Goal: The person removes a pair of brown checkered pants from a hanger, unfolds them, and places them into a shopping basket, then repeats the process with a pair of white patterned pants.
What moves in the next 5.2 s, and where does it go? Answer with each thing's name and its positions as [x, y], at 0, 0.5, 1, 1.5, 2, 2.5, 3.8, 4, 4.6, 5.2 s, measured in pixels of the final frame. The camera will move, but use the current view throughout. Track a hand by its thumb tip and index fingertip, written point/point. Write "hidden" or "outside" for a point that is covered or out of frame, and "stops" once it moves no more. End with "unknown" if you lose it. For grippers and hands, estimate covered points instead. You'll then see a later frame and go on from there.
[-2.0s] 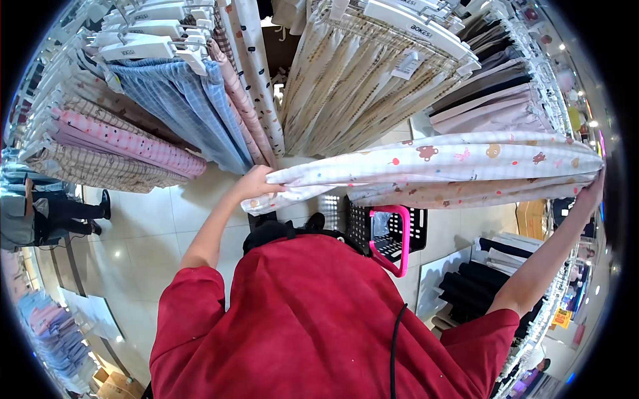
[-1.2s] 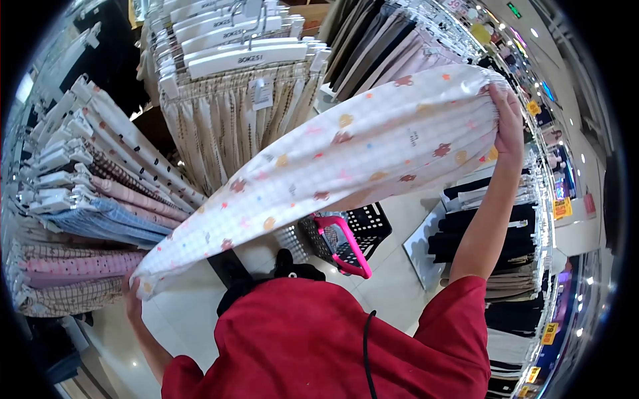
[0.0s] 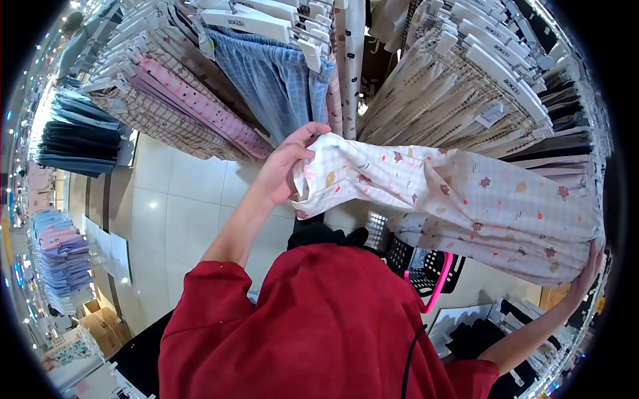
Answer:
white bear-patterned pants: [459, 195] [513, 221] [514, 173] [462, 181] [462, 193] [478, 171] [379, 173] [406, 211] [396, 187] [439, 180]
left hand: [313, 154]/[326, 132] [311, 171]/[316, 148] [484, 243]/[499, 180] [468, 152]/[479, 149] [451, 167]/[453, 154] [499, 179]/[503, 164] [98, 34]/[84, 22] [118, 67]/[103, 46] [320, 128]/[325, 108] [457, 165]/[456, 145]
right hand: [589, 250]/[593, 243] [589, 246]/[597, 234] [531, 213]/[534, 174] [491, 196]/[489, 153] [496, 190]/[499, 187] [454, 219]/[458, 180] [466, 265]/[464, 262] [475, 261]/[470, 254] [479, 248]/[473, 237] [443, 233]/[471, 191]

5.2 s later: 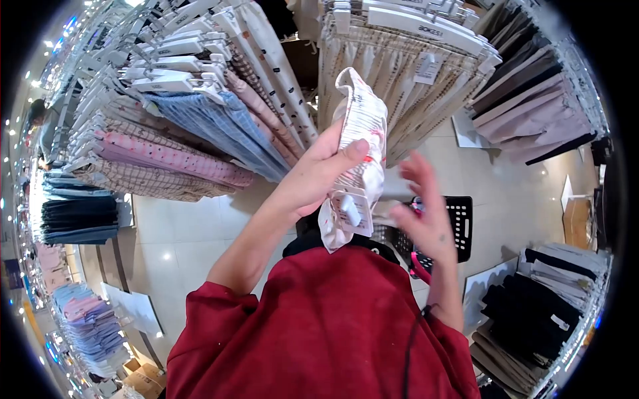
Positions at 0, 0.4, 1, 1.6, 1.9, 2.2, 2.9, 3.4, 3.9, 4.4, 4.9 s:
white bear-patterned pants: [357, 160] [374, 176] [345, 214] [365, 202] [447, 180] [456, 171] [463, 192] [467, 207] [468, 207] [450, 211] [492, 204]
left hand: [365, 138]/[369, 117] [372, 179]/[353, 102] [371, 204]/[409, 162] [320, 225]/[359, 176] [370, 199]/[379, 176] [350, 150]/[358, 142] [332, 141]/[326, 148] [326, 188]/[328, 174] [324, 193]/[327, 165] [300, 187]/[301, 188] [288, 205]/[286, 194]
right hand: [392, 210]/[414, 156] [384, 196]/[384, 166] [386, 213]/[387, 147] [423, 190]/[413, 166] [554, 156]/[535, 121] [603, 204]/[602, 162] unknown

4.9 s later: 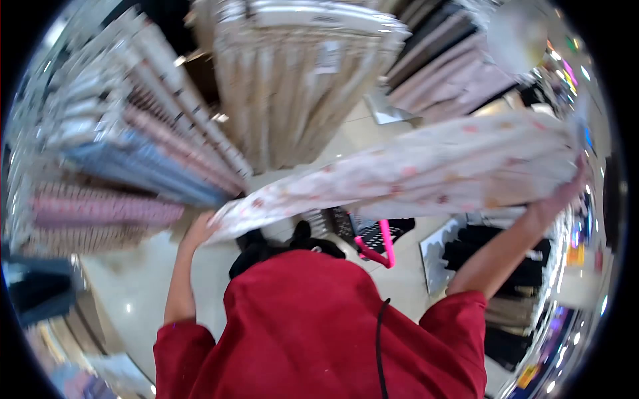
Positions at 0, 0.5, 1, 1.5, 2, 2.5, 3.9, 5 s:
white bear-patterned pants: [419, 175] [334, 175] [326, 177] [314, 182] [314, 181] [314, 182] [300, 189] [341, 189]
left hand: [219, 227]/[215, 216] [285, 164]/[314, 125] [315, 172]/[326, 167] [325, 182]/[321, 170] [314, 180]/[317, 175] [318, 183]/[318, 174] [295, 186]/[287, 170] [282, 157]/[286, 152]
right hand: [575, 154]/[570, 141] [379, 199]/[378, 181] [377, 165]/[400, 136] [343, 202]/[347, 175] [346, 196]/[336, 177] [359, 189]/[338, 178] [343, 199]/[337, 178] [422, 153]/[414, 148]

